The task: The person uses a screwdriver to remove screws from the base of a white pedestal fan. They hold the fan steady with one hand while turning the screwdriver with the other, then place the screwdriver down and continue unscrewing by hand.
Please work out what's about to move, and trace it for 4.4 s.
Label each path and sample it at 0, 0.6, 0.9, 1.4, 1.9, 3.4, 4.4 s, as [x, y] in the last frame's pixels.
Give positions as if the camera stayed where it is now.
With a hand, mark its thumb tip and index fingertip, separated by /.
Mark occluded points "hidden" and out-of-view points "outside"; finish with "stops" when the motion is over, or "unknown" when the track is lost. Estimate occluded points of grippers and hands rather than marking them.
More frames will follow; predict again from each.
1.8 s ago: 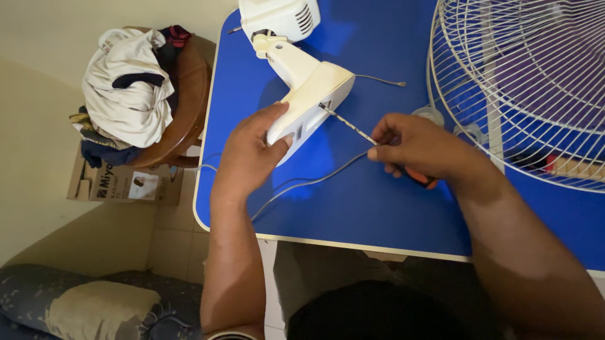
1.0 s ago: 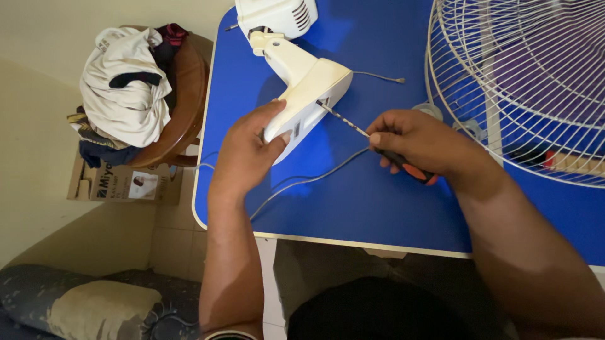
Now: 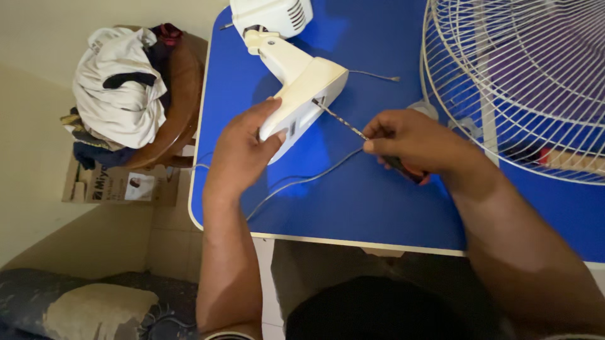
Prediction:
screwdriver with black and red handle: [370, 142] [371, 142] [373, 140] [385, 121] [383, 112] [398, 114] [398, 114]
right hand: [367, 147]/[366, 142] [367, 142]/[366, 143] [369, 137]/[368, 141] [375, 129]/[389, 120] [373, 126]/[385, 119] [338, 129]/[343, 121] [312, 126]/[317, 124]

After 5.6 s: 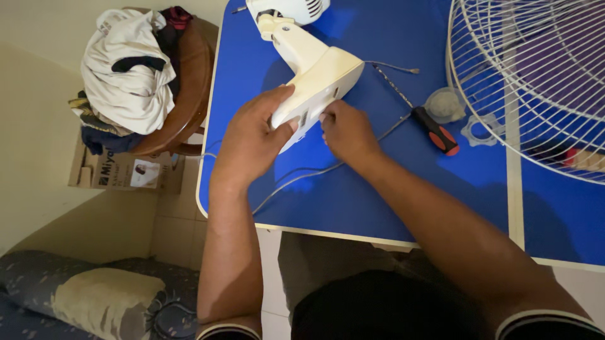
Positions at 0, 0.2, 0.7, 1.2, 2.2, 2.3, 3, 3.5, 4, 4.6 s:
screwdriver with black and red handle: [414, 109] [414, 109] [414, 109] [414, 109] [411, 105] [410, 106] [415, 109] [383, 147] [374, 149] [372, 149]
right hand: [322, 115]/[323, 118] [322, 113]/[325, 115] [320, 115]/[323, 115] [322, 117]/[327, 113] [409, 116]/[416, 105] [411, 116]/[414, 106] [411, 118]/[419, 104] [386, 158]/[376, 140] [379, 160]/[370, 146] [380, 161]/[370, 147]

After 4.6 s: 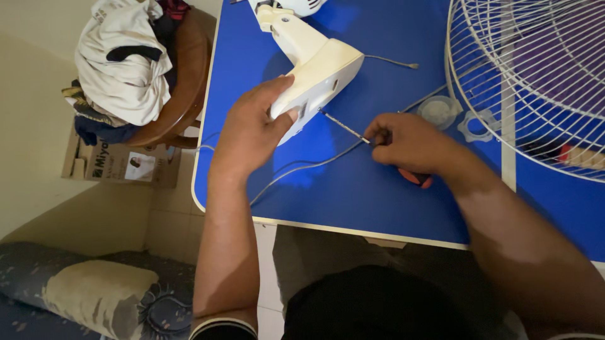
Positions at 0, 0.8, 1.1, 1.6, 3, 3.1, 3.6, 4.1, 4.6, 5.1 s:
right hand: [381, 156]/[372, 142] [378, 156]/[369, 141] [378, 157]/[369, 142] [369, 154]/[364, 142] [362, 152]/[367, 147] [366, 148]/[369, 147] [365, 154]/[371, 149] [367, 158]/[372, 149] [366, 154]/[372, 145] [367, 151]/[371, 147]

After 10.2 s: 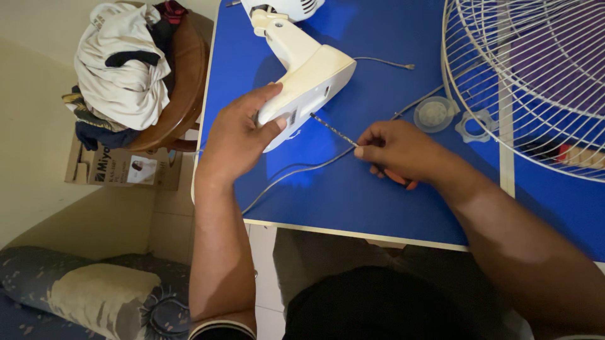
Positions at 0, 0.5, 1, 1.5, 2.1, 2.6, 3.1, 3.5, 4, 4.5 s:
right hand: [356, 152]/[359, 151] [356, 158]/[360, 153] [358, 160]/[366, 154] [351, 158]/[357, 152] [351, 162]/[354, 155] [351, 157]/[356, 157] [348, 154]/[355, 155] [349, 171]/[356, 157] [353, 156]/[355, 154] [356, 167]/[358, 155]

